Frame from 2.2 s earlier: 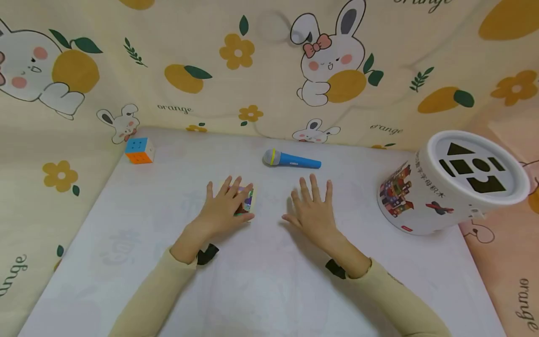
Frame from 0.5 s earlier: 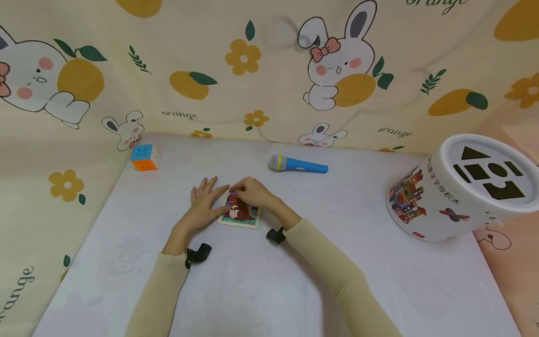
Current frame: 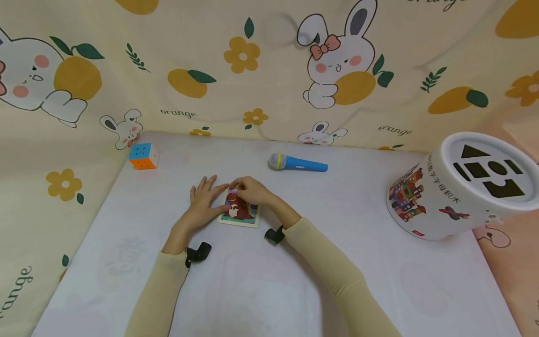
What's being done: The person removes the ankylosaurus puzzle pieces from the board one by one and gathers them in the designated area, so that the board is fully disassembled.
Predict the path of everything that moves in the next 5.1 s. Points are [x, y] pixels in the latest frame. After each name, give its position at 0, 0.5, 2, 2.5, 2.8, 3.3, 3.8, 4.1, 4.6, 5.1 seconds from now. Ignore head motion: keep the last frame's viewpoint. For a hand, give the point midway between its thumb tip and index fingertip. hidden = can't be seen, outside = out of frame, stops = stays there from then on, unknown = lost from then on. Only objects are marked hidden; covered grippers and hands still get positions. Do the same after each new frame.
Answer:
pink and red-brown corner puzzle piece: [232, 197] [232, 196] [272, 194] [271, 196] [272, 196] hidden hidden hidden hidden hidden
right hand: [238, 191] [237, 190] [279, 189] [278, 190] [279, 188] [254, 188] [242, 193] stops

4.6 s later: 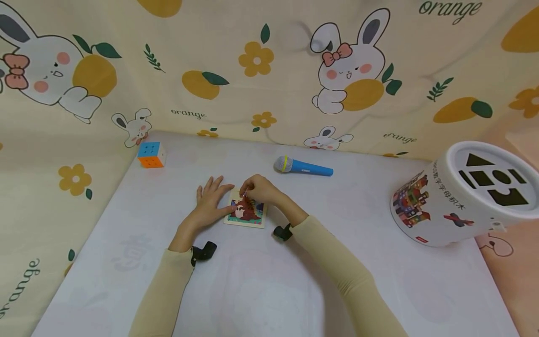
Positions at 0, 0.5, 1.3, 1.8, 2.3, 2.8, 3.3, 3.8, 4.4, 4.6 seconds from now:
pink, yellow and brown edge puzzle piece: [247, 198] [247, 197] [247, 196] [248, 195] [267, 189] [293, 195] [295, 198] stops
right hand: [249, 194] [250, 194] [250, 196] [251, 193] [274, 185] [300, 191] [304, 195] [303, 194] [304, 192] [299, 189]

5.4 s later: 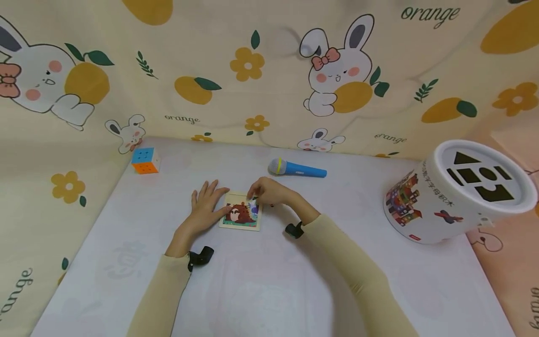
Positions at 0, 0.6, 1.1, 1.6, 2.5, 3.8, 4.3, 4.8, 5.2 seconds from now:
pale lilac and green corner puzzle piece: [253, 203] [253, 203] [253, 204] [253, 204] [253, 204] [309, 201] stops
right hand: [258, 201] [257, 204] [256, 201] [257, 200] [256, 206] [314, 199] [311, 199] stops

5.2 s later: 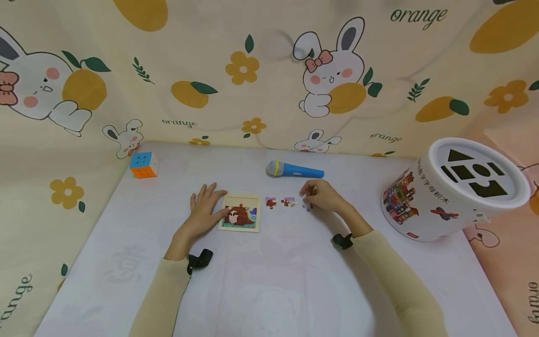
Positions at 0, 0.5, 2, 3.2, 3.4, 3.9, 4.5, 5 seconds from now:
blue, white and brown edge puzzle piece: [230, 213] [230, 213] [230, 212] [226, 212] [225, 213] [224, 213] [226, 209] [235, 202]
right hand: [307, 197] [275, 191] [236, 206] [234, 206] [234, 209] [232, 213] [234, 210] [242, 204]

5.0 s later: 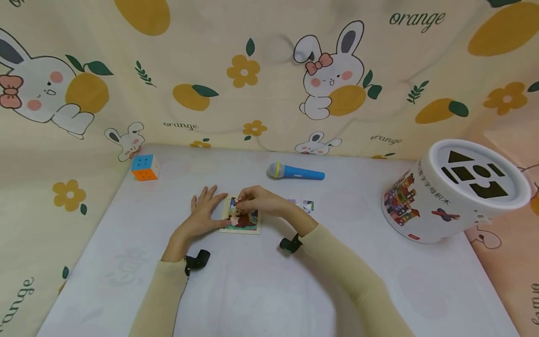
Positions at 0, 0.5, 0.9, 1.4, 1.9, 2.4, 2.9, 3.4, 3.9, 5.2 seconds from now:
blue, white and brown edge puzzle piece: [236, 204] [267, 216] [272, 219] stops
left hand: [234, 208] [234, 208] [234, 208] [233, 222] [228, 230] stops
right hand: [243, 206] [272, 215] [277, 218] [278, 219] [246, 209] [245, 214] stops

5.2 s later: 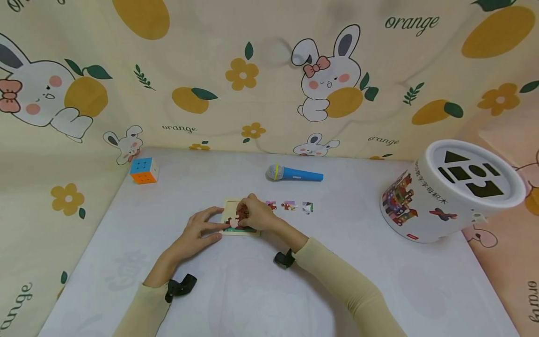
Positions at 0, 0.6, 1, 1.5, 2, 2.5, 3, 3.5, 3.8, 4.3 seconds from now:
dark red-brown puzzle piece: [241, 214] [242, 210] [249, 209] [287, 214] [290, 223] stops
right hand: [243, 218] [244, 213] [252, 207] [291, 211] [295, 218] [296, 218] [296, 218] [287, 216] [265, 217] [255, 218]

